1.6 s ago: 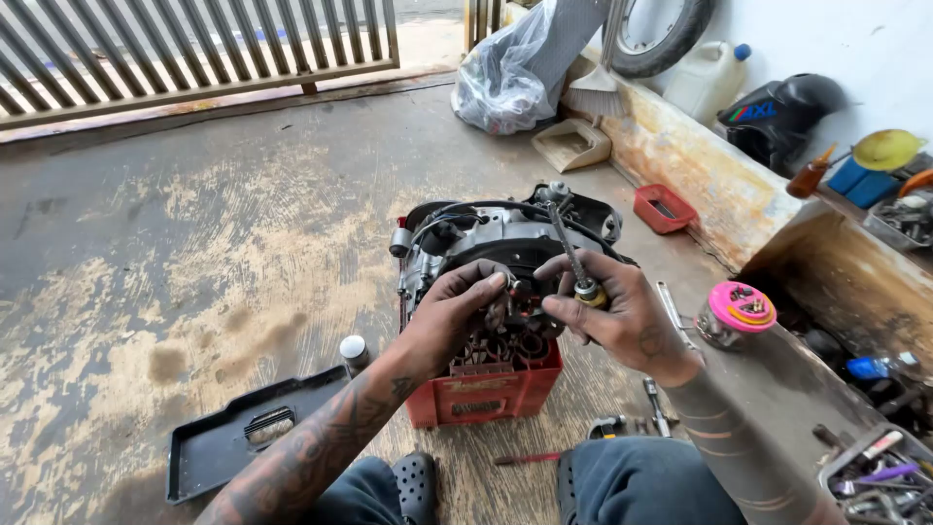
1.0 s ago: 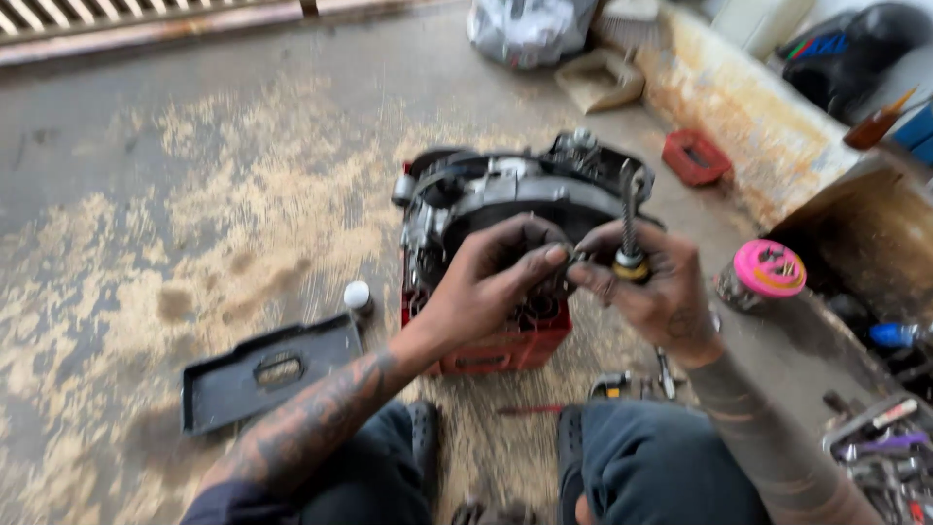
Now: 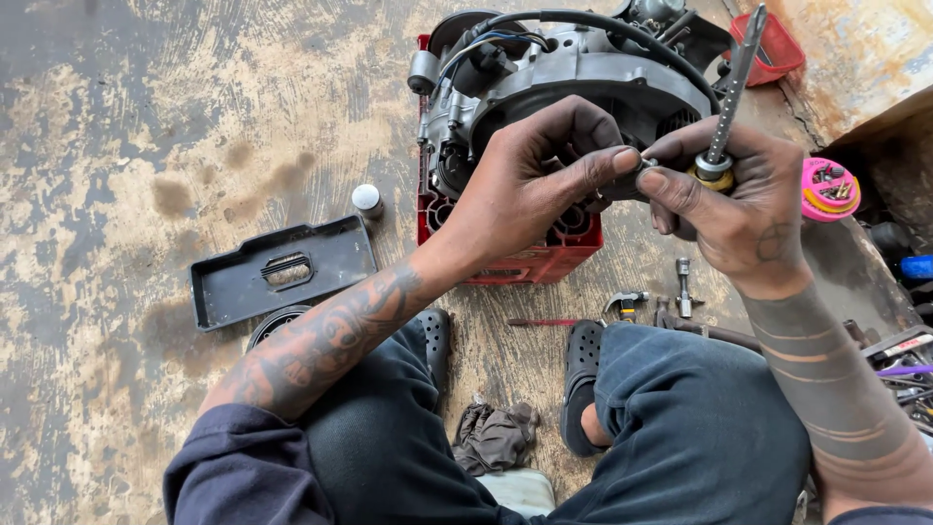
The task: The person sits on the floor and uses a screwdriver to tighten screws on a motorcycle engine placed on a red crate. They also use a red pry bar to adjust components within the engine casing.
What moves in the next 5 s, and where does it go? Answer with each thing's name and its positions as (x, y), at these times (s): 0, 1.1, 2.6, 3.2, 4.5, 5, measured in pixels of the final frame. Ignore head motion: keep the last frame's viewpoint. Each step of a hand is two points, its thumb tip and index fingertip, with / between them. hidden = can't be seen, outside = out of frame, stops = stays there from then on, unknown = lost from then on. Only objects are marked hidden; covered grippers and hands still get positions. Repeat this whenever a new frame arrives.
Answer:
screwdriver with yellow and black handle: (719, 146) (692, 151) (623, 253) (612, 258) (533, 252) (520, 221)
small metal screw: (646, 163) hidden (538, 214) hidden hidden (526, 157)
left hand: (634, 157)/(612, 161) (641, 203)/(637, 180) (530, 218)/(538, 206) (526, 228)/(535, 218) (536, 180)/(531, 173) (521, 161)/(518, 154)
right hand: (640, 172)/(650, 165) (648, 190)/(648, 196) (628, 272)/(583, 222) (621, 279)/(577, 238) (515, 276)/(525, 237) (503, 237)/(523, 198)

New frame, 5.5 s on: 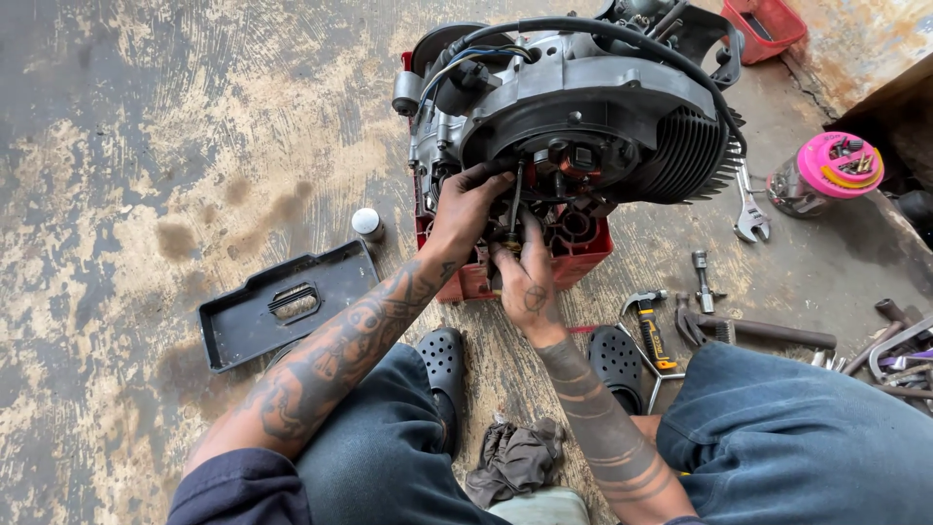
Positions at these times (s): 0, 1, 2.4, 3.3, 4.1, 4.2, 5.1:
left hand: (514, 174)/(515, 166) (524, 197)/(522, 197) (525, 205)/(522, 209) (536, 214)/(507, 195) (530, 226)/(523, 214) (533, 229)/(522, 216) (542, 242)/(521, 229)
right hand: (498, 242)/(510, 207) (533, 222)/(515, 231) (532, 237)/(513, 246) (519, 250)/(514, 254) (532, 258)/(514, 261) (541, 250)/(508, 257) (535, 250)/(517, 254)

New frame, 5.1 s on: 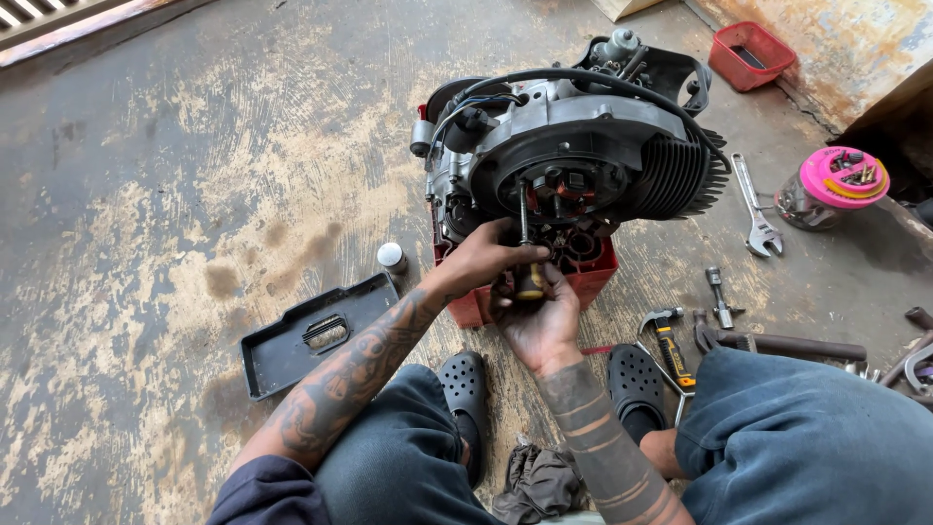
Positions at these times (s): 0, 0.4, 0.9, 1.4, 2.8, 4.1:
left hand: (549, 251)/(531, 243) (545, 258)/(533, 237) (542, 248)/(534, 234) (552, 259)/(537, 245) (549, 250)/(532, 225) (537, 228)/(524, 234)

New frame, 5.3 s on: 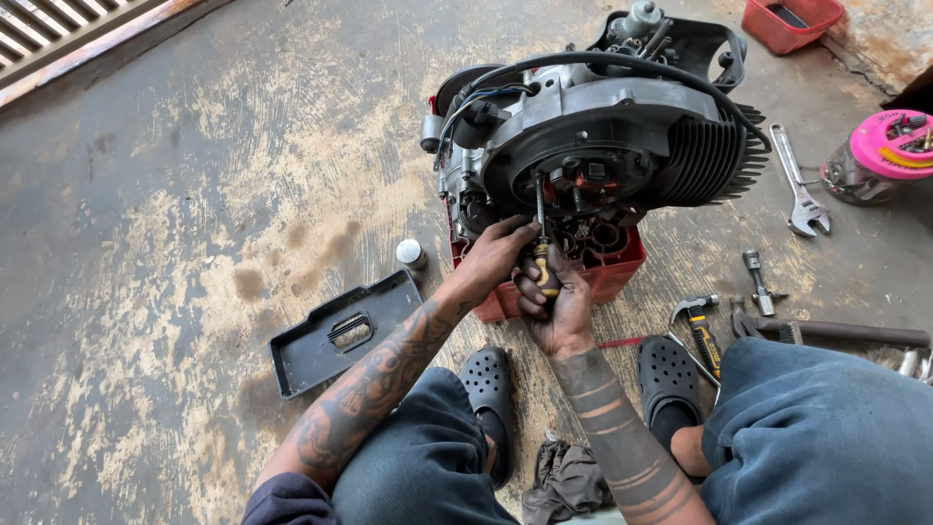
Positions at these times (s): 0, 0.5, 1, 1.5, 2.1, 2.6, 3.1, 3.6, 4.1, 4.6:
screwdriver with yellow and black handle: (542, 241) (543, 242) (537, 243) (536, 245) (540, 246) (543, 244) (540, 243) (540, 242) (525, 286) (530, 301)
left hand: (537, 219)/(538, 221) (537, 206)/(541, 209) (540, 208)/(540, 214) (540, 210)/(541, 218) (537, 240)/(544, 224) (541, 251)/(549, 241) (553, 250)/(553, 242) (547, 245)/(545, 240) (400, 275)/(413, 276) (329, 411)/(327, 407)
right hand: (553, 248)/(539, 264) (550, 250)/(540, 256) (507, 267)/(536, 227) (518, 280)/(540, 218) (523, 276)/(540, 214) (526, 281)/(545, 208) (526, 278)/(544, 214) (524, 268)/(538, 234) (515, 312)/(524, 257) (524, 321)/(530, 273)

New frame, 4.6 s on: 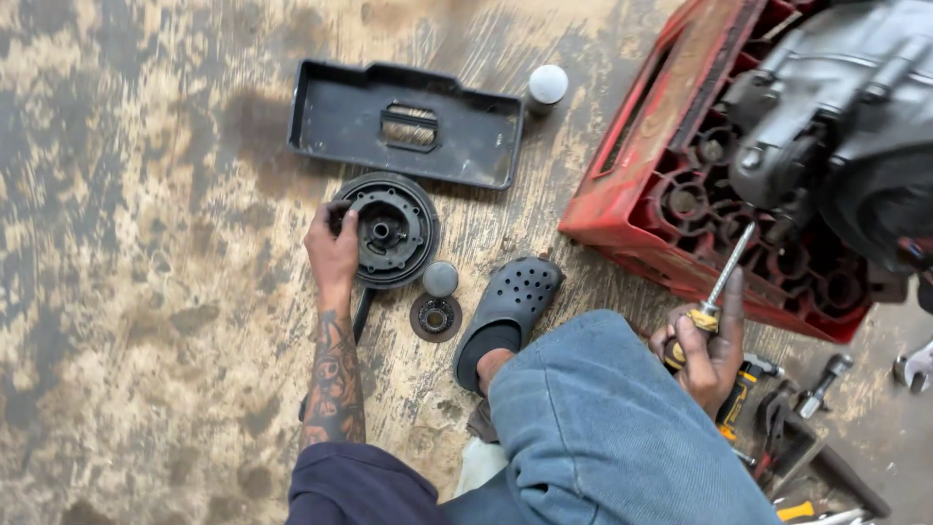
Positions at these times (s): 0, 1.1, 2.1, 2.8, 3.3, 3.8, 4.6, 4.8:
screwdriver with yellow and black handle: (710, 303) (687, 333) (792, 467) outside outside outside outside outside
left hand: (350, 211)/(348, 204) (395, 236)/(394, 235) (343, 295)/(346, 281) unknown
right hand: (684, 319)/(740, 274) (661, 350)/(708, 306) (741, 487)/(838, 433) outside outside outside outside outside

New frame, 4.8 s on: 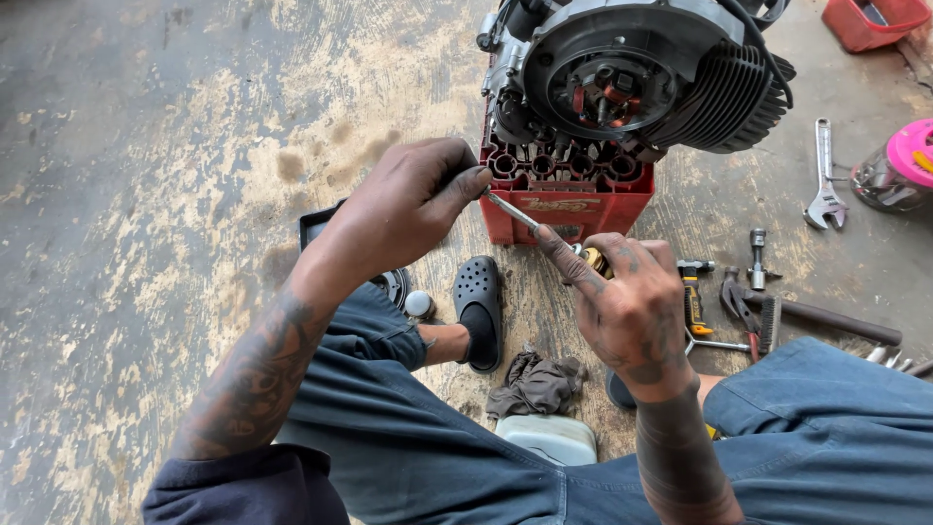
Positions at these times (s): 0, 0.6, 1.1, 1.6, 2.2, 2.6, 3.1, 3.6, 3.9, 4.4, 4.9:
screwdriver with yellow and black handle: (563, 244) (560, 255) (569, 249) (568, 245) (539, 235) (540, 214) (586, 207) (601, 177) (597, 174) (607, 165) (604, 160)
left hand: (485, 174)/(478, 192) (484, 185)/(484, 193) (496, 173)/(498, 185) (490, 175)/(485, 187) (519, 136)/(515, 147) (533, 134)/(525, 147) (567, 156)/(567, 162) (607, 153)/(604, 130) (598, 148)/(591, 130) (586, 138)/(570, 127) (590, 132)/(583, 129)
right hand: (574, 262)/(538, 232) (562, 281)/(543, 239) (573, 272)/(555, 235) (578, 264)/(544, 231) (529, 258)/(540, 202) (528, 228)/(545, 188) (573, 216)/(593, 192) (588, 199)/(610, 168) (584, 195)/(606, 164) (595, 183)/(616, 153) (590, 178)/(614, 149)

